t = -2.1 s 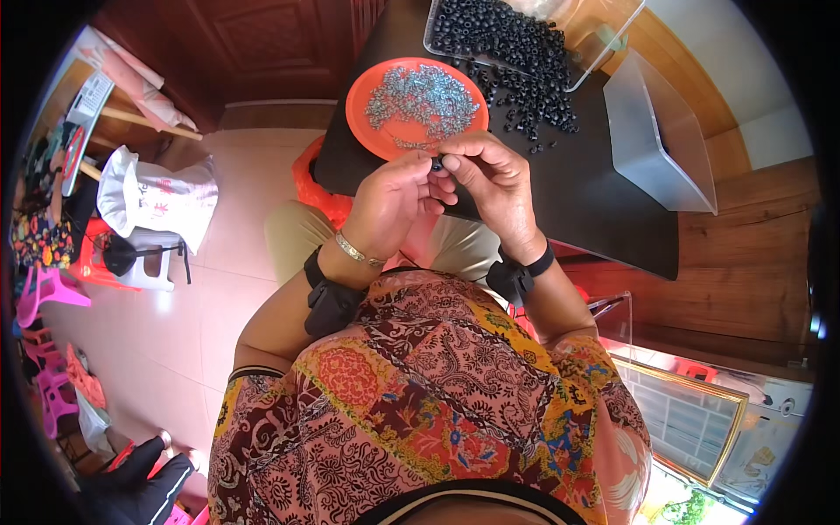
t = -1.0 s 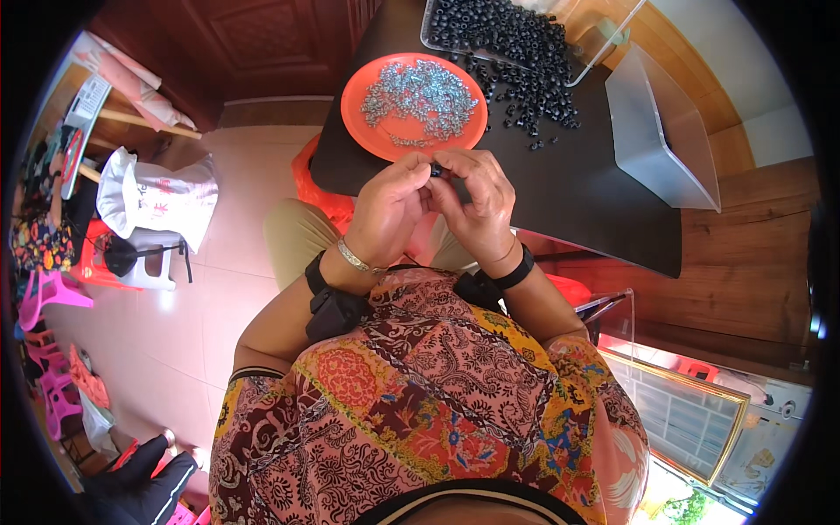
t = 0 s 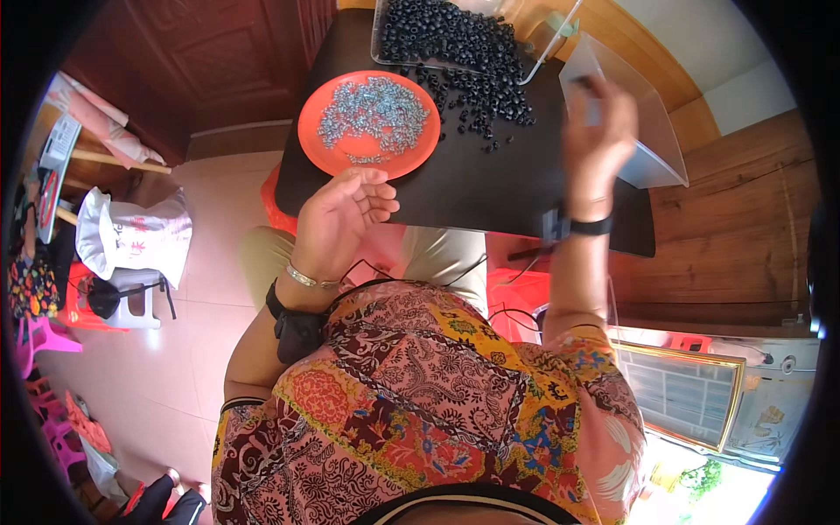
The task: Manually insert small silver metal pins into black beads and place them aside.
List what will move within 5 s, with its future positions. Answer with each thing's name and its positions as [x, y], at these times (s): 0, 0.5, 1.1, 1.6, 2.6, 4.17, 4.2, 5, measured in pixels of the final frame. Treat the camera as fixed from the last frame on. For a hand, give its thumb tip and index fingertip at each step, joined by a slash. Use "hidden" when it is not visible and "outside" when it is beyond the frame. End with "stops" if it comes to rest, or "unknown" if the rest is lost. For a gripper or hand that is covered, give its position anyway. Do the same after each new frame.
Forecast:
black bead: hidden hidden [500, 100] [386, 175] [359, 187] [359, 185] [362, 184] [369, 194]
left hand: [349, 176]/[378, 177] [353, 183]/[376, 189] [363, 181]/[383, 190] [371, 176]/[394, 178] [344, 187]/[363, 193] [346, 185]/[364, 188] [348, 184]/[366, 187] [358, 183]/[385, 184]
right hand: [577, 90]/[587, 76] [522, 97]/[524, 90] [503, 106]/[506, 100] [390, 185]/[386, 172] [466, 115]/[472, 109] [385, 144]/[378, 138] [382, 146]/[375, 141] [384, 200]/[379, 187]

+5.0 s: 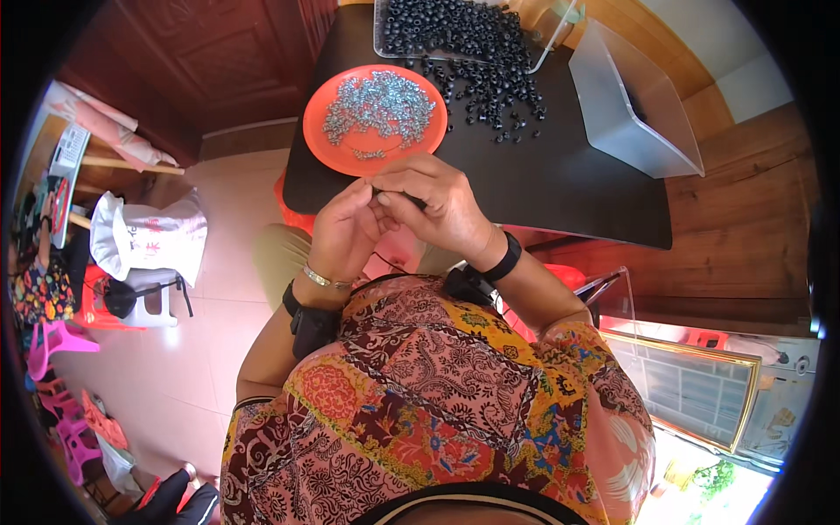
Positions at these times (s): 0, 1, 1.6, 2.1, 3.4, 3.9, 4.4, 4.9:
black bead: [374, 190] [375, 190] [376, 188] [393, 171] [416, 166] [411, 166] [407, 168] [409, 173]
small silver metal pin: hidden hidden hidden [407, 137] [416, 154] [411, 159] hidden hidden
left hand: [363, 180]/[391, 179] [362, 187]/[380, 197] [362, 185]/[382, 195] [377, 168]/[400, 176] [399, 163]/[421, 167] [397, 164]/[418, 165] [390, 164]/[412, 161] [393, 168]/[417, 172]
right hand: [389, 195]/[383, 183] [506, 140]/[502, 135] [487, 139]/[475, 134] [423, 138]/[413, 132] [427, 154]/[420, 147] [420, 161]/[418, 151] [410, 182]/[411, 158] [420, 173]/[414, 160]

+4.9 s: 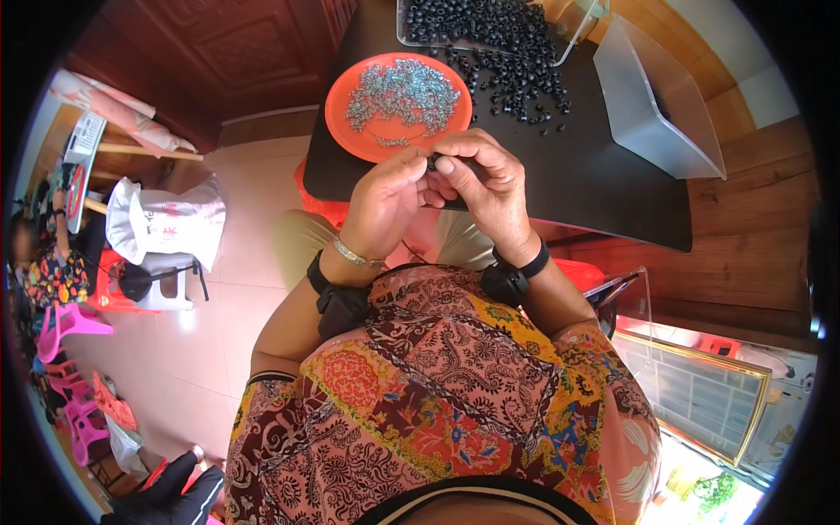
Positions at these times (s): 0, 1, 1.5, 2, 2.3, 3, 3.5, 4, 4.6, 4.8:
black bead: [433, 161] [434, 168] [433, 169] [431, 173] [430, 175] [607, 64] hidden hidden hidden hidden
black bead: hidden hidden hidden hidden hidden hidden [547, 112] [492, 116] [414, 162] [413, 166]
left hand: [417, 156]/[441, 161] [418, 163]/[441, 171] [414, 163]/[437, 173] [413, 164]/[438, 176] [413, 165]/[434, 177] [389, 161]/[421, 170] [387, 167]/[414, 173] [405, 162]/[430, 173] [396, 161]/[424, 159] [396, 160]/[421, 165]
right hand: [444, 162]/[439, 149] [441, 173]/[443, 156] [430, 182]/[442, 158] [429, 184]/[440, 165] [428, 184]/[439, 166] [601, 75]/[615, 64] [555, 118]/[550, 105] [498, 129]/[497, 112] [422, 175]/[423, 157] [423, 178]/[424, 159]

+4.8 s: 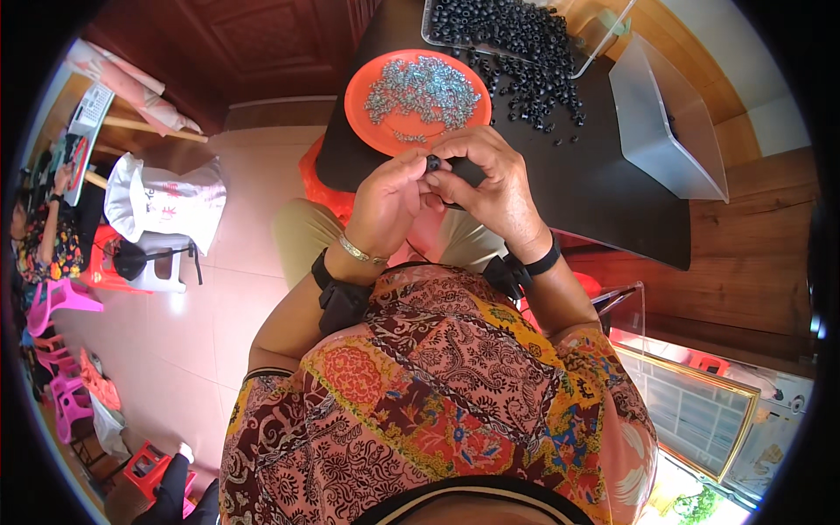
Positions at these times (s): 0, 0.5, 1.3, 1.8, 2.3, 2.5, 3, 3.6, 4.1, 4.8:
black bead: [432, 163] [428, 169] [415, 150] [411, 141] [376, 148] [377, 150] [375, 151] [406, 144] [418, 152] [396, 167]
left hand: [416, 156]/[440, 163] [417, 160]/[435, 174] [403, 139]/[411, 159] [396, 137]/[414, 151] [364, 145]/[383, 153] [362, 148]/[381, 156] [363, 149]/[379, 157] [390, 140]/[410, 152] [402, 147]/[424, 155] [382, 163]/[399, 175]
right hand: [441, 176]/[444, 157] [444, 171]/[443, 160] [432, 148]/[433, 138] [463, 121]/[465, 112] [478, 114]/[480, 111] [476, 104]/[474, 97] [445, 127]/[443, 120] [438, 104]/[430, 101] [427, 153]/[419, 146] [469, 115]/[468, 110]

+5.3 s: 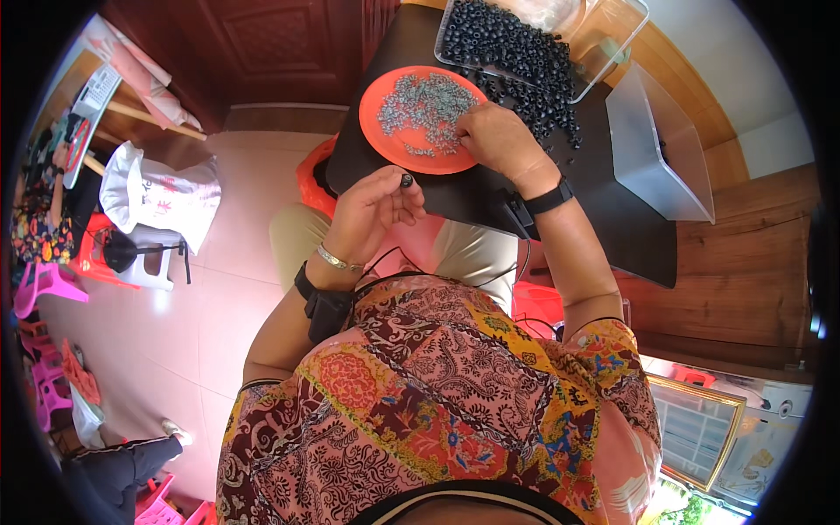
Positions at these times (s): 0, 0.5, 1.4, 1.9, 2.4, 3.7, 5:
black bead: [407, 180] [418, 171] [429, 173] [429, 164] [433, 165] [510, 120] hidden
small silver metal pin: hidden [448, 123] [431, 165] hidden hidden hidden hidden
left hand: [393, 174]/[408, 187] [406, 166]/[421, 179] [413, 166]/[438, 171] [411, 157]/[439, 157] [417, 160]/[441, 161] [402, 161]/[430, 166] [401, 162]/[420, 177]
right hand: [467, 136]/[467, 133] [463, 127]/[455, 121] [441, 168]/[430, 158] [440, 173]/[434, 153] [440, 175]/[440, 155] [521, 130]/[531, 116] [501, 88]/[510, 82]

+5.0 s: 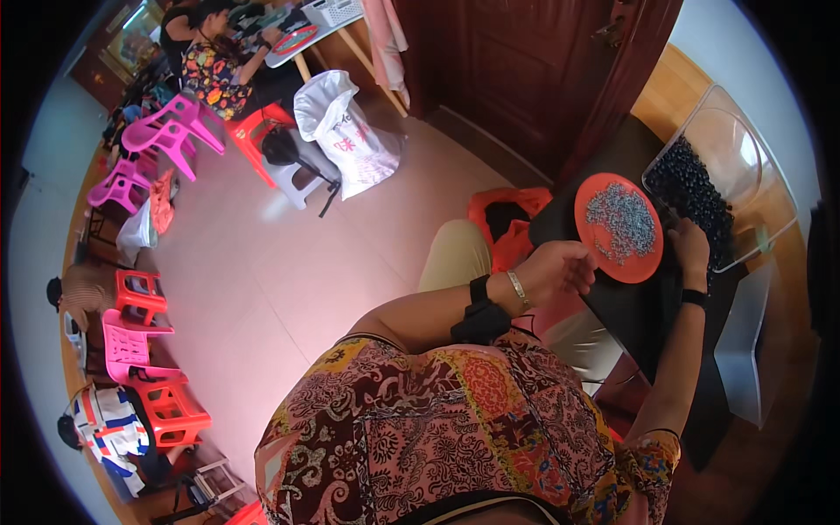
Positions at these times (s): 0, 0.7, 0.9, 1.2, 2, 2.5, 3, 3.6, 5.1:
black bead: hidden [610, 261] [602, 264] [601, 264] [598, 265] [595, 267] [596, 269] [581, 257] hidden
left hand: [585, 249]/[591, 268] [596, 258]/[606, 268] [597, 259]/[607, 267] [596, 257]/[608, 269] [590, 256]/[601, 267] [588, 255]/[598, 268] [587, 259]/[600, 272] [572, 246]/[577, 262] unknown
right hand: [672, 232]/[680, 231] [612, 272]/[622, 251] [601, 274]/[610, 252] [601, 278]/[610, 259] [598, 277]/[603, 263] [594, 279]/[603, 264] [597, 278]/[605, 268] [614, 254]/[609, 246] [628, 240]/[622, 233]

